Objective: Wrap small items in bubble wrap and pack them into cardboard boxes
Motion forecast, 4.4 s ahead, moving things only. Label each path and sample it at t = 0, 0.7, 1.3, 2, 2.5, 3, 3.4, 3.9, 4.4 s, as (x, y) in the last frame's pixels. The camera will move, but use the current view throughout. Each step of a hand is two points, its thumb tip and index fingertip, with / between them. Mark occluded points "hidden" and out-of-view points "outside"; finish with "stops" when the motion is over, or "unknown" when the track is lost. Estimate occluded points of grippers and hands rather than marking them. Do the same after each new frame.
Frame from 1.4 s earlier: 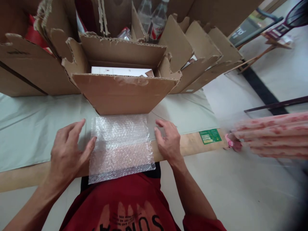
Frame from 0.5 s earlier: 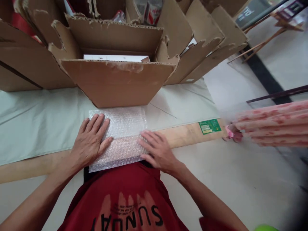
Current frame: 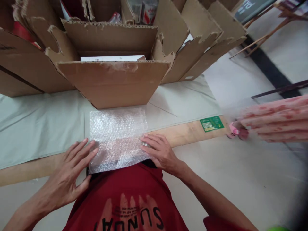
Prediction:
wide bubble wrap sheet: (118, 139) (121, 128) (116, 140) (110, 143) (112, 142) (108, 134) (107, 133) (107, 132) (106, 129)
left hand: (90, 168)/(100, 149) (100, 129)/(95, 120) (94, 127)/(89, 117) (97, 158)/(107, 149) (104, 162)/(111, 154) (100, 146)/(100, 145) (100, 146)/(99, 137) (102, 140)/(103, 133) (95, 147)/(94, 140)
right hand: (148, 150)/(138, 147) (141, 120)/(143, 114) (138, 139)/(134, 124) (128, 150)/(120, 147) (132, 168)/(127, 138) (118, 142)/(114, 133) (121, 153)/(112, 150) (116, 138)/(112, 134) (114, 134)/(111, 130)

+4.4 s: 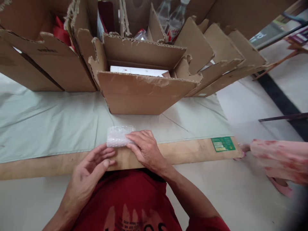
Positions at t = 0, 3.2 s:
wide bubble wrap sheet: (120, 136) (176, 71)
left hand: (109, 154)/(106, 145) (165, 74)/(165, 79)
right hand: (127, 143)/(124, 138) (183, 74)/(176, 76)

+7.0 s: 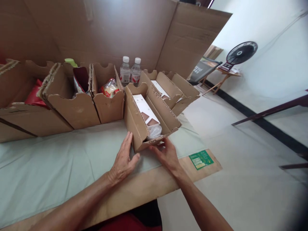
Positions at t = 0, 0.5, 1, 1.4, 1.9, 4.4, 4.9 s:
cardboard box with white carton: (148, 119) (130, 83) stops
cardboard box with clear snack bag: (108, 95) (108, 95) (108, 95) (108, 95) (115, 120) (111, 124) (107, 122)
left hand: (137, 153)/(132, 133) (133, 154)/(130, 135) (133, 154)/(129, 135) (133, 154)/(129, 137) (97, 160)/(92, 148) (92, 154)/(86, 137) outside
right hand: (149, 144)/(154, 139) (134, 133)/(131, 129) (128, 133)/(123, 122) (116, 109)/(111, 94) (127, 139)/(121, 141) (133, 139)/(136, 138) (138, 140)/(142, 136)

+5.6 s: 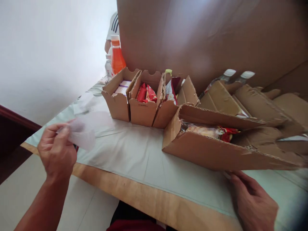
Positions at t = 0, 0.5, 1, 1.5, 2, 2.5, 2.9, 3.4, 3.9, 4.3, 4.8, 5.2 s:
narrow bubble wrap strip: (81, 133) (165, 201) (201, 215) (189, 192) (188, 189) (175, 185) (188, 182) (181, 195) (175, 191) (170, 191) (169, 212) (177, 212)
left hand: (72, 125)/(73, 124) (162, 188)/(156, 187) (166, 197)/(159, 199) (163, 180)/(169, 169) (159, 187)/(174, 175) (153, 172)/(149, 166) (156, 171)/(157, 159) (153, 196)/(167, 180) (158, 200)/(165, 180) (147, 184)/(142, 181) (161, 167)/(164, 163) (147, 227)/(171, 226)
right hand: (231, 175)/(231, 173) (179, 201)/(180, 166) (248, 219)/(243, 214) (221, 197)/(216, 183) (216, 211)/(208, 193) (202, 184)/(197, 176) (229, 207)/(223, 198) (209, 224)/(208, 199) (218, 223)/(208, 207) (192, 191)/(191, 187) outside outside

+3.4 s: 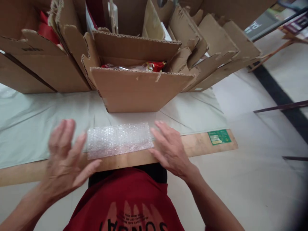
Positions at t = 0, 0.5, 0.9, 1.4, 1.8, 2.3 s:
narrow bubble wrap strip: (120, 140) (124, 139) (120, 141) (118, 156) (123, 153) (120, 138)
left hand: (98, 153)/(93, 134) (111, 152)/(114, 135) (95, 146)/(92, 146) (107, 126)/(111, 121) (100, 176)/(117, 165) (109, 151)/(111, 139)
right hand: (146, 148)/(144, 132) (155, 144)/(150, 137) (139, 133)/(139, 130) (126, 177)/(116, 172) (136, 169)/(127, 166) (132, 162)/(124, 154)

